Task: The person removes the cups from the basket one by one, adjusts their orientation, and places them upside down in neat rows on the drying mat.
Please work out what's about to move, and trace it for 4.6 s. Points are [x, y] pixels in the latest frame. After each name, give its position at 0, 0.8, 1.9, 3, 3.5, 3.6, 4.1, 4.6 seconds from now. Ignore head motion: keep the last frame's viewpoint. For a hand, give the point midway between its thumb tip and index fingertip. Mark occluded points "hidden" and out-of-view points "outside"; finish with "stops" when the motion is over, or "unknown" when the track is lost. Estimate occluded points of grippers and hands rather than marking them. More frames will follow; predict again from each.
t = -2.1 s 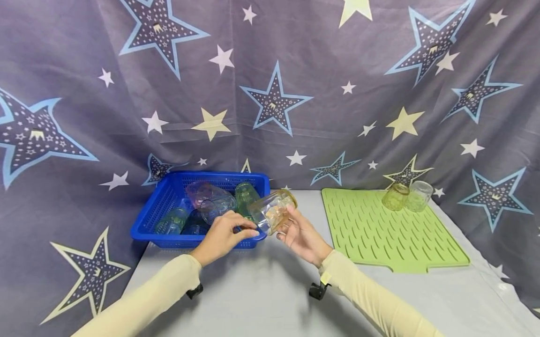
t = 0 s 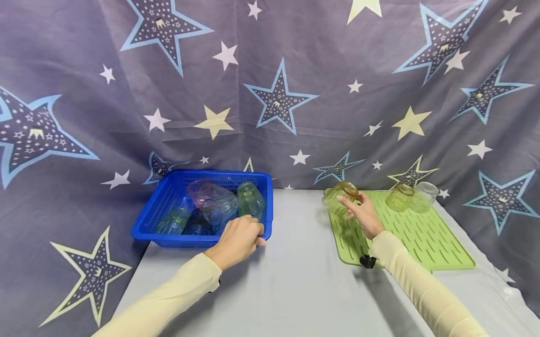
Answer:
amber glass cup: [342, 198] [361, 195] [377, 196] stops
left hand: [256, 240] [256, 240] [256, 240] [256, 240] [258, 238] [259, 238] [254, 237] [248, 231]
right hand: [336, 195] [361, 187] [375, 191] [375, 195] [378, 200] [377, 201] [354, 206] [312, 215]

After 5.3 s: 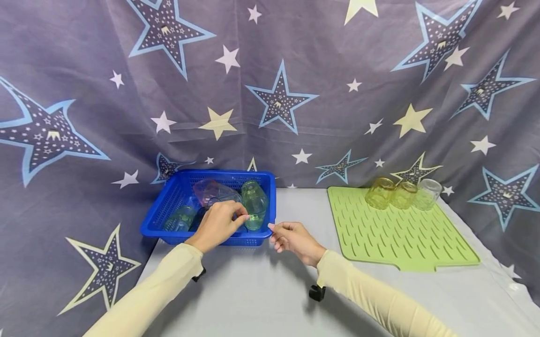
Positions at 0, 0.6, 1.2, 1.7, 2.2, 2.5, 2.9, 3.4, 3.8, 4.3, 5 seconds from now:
green glass cup: [254, 197] [254, 197] [252, 197] [249, 197] [262, 200] [271, 206] [277, 208] [288, 204] [301, 200] [316, 195] [343, 192]
left hand: [242, 217] [238, 205] [229, 202] [231, 204] [247, 209] [254, 215] [260, 220] [265, 233] [263, 237] stops
right hand: [263, 229] [263, 229] [263, 230] [263, 229] [271, 212] [274, 206] [277, 205] [289, 202] [300, 199] [316, 193] [339, 188]

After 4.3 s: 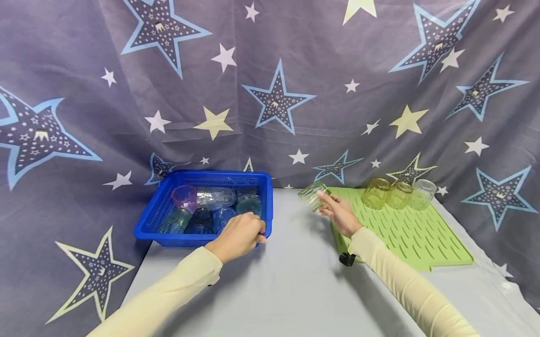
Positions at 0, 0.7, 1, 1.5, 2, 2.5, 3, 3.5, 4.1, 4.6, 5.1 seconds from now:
green glass cup: [314, 196] [340, 192] [346, 194] [350, 194] stops
left hand: [258, 237] [256, 238] [254, 238] [256, 238] [257, 238] [259, 238] [253, 227] [236, 216] [198, 202] [179, 201] [179, 207]
right hand: [313, 194] [336, 188] [343, 189] [347, 191] [344, 201] [343, 205] [314, 212] [263, 232] stops

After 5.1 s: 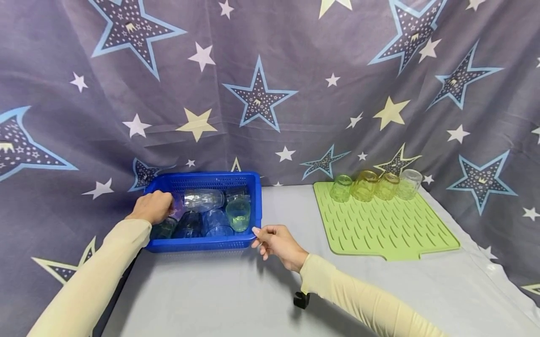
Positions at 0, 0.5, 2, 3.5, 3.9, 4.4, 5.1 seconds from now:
pink glass cup: [176, 203] [174, 203] [205, 189] [293, 202] [324, 201] [356, 203] [397, 197]
left hand: [165, 211] [163, 206] [189, 191] [249, 235] stops
right hand: [247, 234] [247, 234] [255, 220] [288, 201] [318, 198] [353, 195] [392, 193]

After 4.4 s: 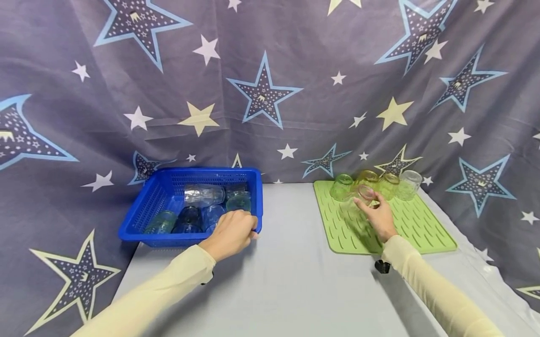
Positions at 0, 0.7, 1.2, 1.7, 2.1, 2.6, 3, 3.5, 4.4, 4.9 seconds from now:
pink glass cup: [358, 202] [397, 197] [415, 200] [418, 201] stops
left hand: [248, 233] [247, 233] [248, 232] [248, 233] [248, 233] [248, 233] [250, 233] [249, 234] [245, 232] [239, 226]
right hand: [354, 194] [393, 193] [413, 196] [416, 200] [417, 200] [418, 206] [422, 206] [408, 204] [348, 200] [310, 210]

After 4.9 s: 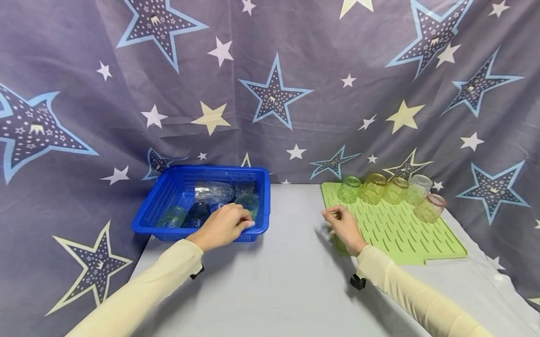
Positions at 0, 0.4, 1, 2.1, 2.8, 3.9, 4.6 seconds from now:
clear bluish glass cup: [214, 192] [214, 192] [214, 192] [218, 192] [216, 193] [243, 201] [266, 208]
left hand: [247, 223] [241, 220] [233, 215] [209, 195] [205, 196] [223, 200] [244, 212]
right hand: [317, 210] [289, 220] [255, 229] [257, 229] [257, 230] [259, 225] [262, 207]

